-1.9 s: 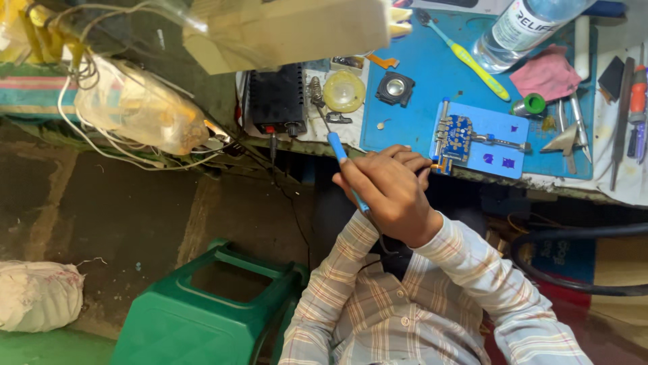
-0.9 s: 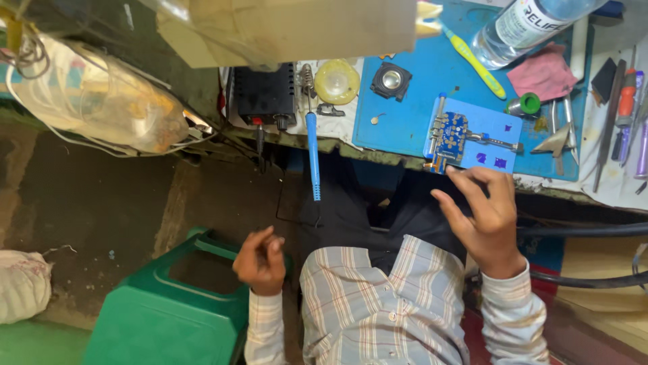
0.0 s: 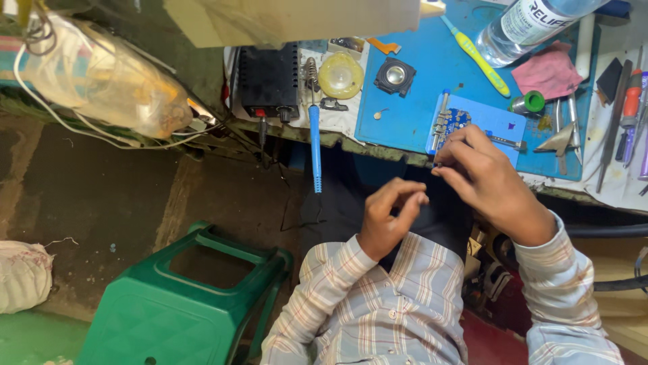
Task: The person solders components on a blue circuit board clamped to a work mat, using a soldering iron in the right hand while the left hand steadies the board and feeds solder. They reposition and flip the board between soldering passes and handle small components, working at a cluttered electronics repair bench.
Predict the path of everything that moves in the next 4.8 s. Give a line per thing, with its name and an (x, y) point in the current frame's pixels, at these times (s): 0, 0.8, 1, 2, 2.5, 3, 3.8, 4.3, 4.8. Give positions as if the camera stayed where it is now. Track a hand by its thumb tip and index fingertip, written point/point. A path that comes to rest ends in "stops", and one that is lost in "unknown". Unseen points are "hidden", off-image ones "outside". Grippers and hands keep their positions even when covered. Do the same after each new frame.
blue clamp holder with circuit board: (480, 130) (478, 129) (478, 130) (478, 126) (478, 129) (478, 137) (483, 142) stops
small orange flex cable component: hidden (439, 161) (438, 164) (436, 166) (435, 167) (436, 172) (440, 178) (440, 179) hidden
left hand: (421, 196)/(424, 186) (433, 174)/(436, 164) (434, 175)/(434, 166) (431, 173)/(419, 163) (437, 172)/(421, 160) (435, 174)/(436, 163) (429, 180)/(435, 187) (433, 180)/(434, 187) (430, 190)/(449, 179)
right hand: (438, 174)/(441, 160) (449, 173)/(443, 161) (450, 170)/(446, 164) (464, 181)/(442, 167) (457, 180)/(447, 166) (452, 184)/(460, 174) (440, 183)/(452, 184) (473, 181)/(482, 175) (485, 168)/(509, 139)

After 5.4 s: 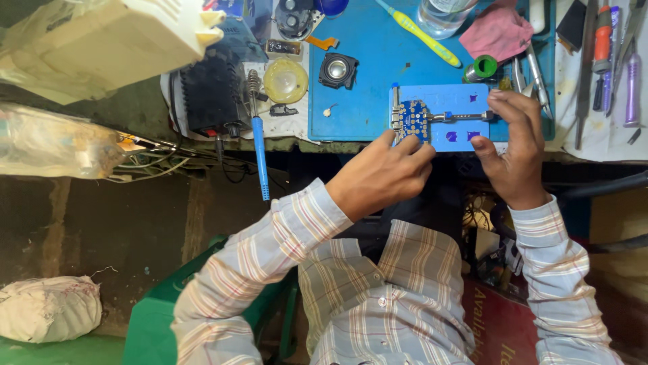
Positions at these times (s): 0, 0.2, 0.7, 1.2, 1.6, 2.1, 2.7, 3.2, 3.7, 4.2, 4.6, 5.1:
small orange flex cable component: hidden hidden hidden hidden hidden hidden hidden hidden hidden (407, 196) (422, 206) (422, 207)
left hand: (413, 175)/(410, 168) (412, 173)/(413, 164) (395, 173)/(406, 158) (397, 166)/(398, 157) (390, 163)/(399, 152) (391, 167)/(399, 158) (394, 158)/(399, 148) (404, 148)/(402, 139) (403, 131)/(400, 124) (397, 197)/(402, 195) (412, 211)/(415, 204) (412, 225)/(412, 201)
right hand: (470, 138)/(493, 103) (469, 140)/(493, 102) (464, 140)/(494, 103) (467, 135)/(494, 105) (466, 131)/(485, 110) (466, 131)/(483, 114) (466, 129)/(481, 114) (467, 127)/(479, 117) (469, 126)/(480, 114) (413, 214)/(414, 198) (433, 209)/(431, 206) (440, 211)/(440, 211)

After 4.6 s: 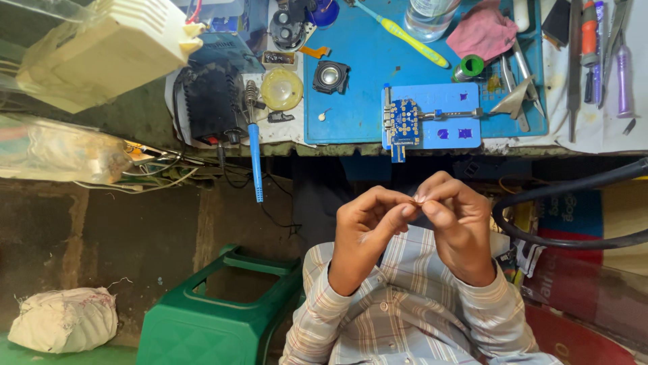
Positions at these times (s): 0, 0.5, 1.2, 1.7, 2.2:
small orange flex cable component: (417, 204) (417, 205) (402, 198) (406, 203) (399, 195)
left hand: (407, 209)/(410, 202) (408, 223)/(407, 199) (391, 203)/(387, 182) (399, 217)/(389, 194) (385, 212)/(374, 188)
right hand: (428, 206)/(427, 204) (435, 208)/(435, 208) (417, 219)/(420, 177) (416, 213)/(417, 197) (410, 196)/(410, 180)

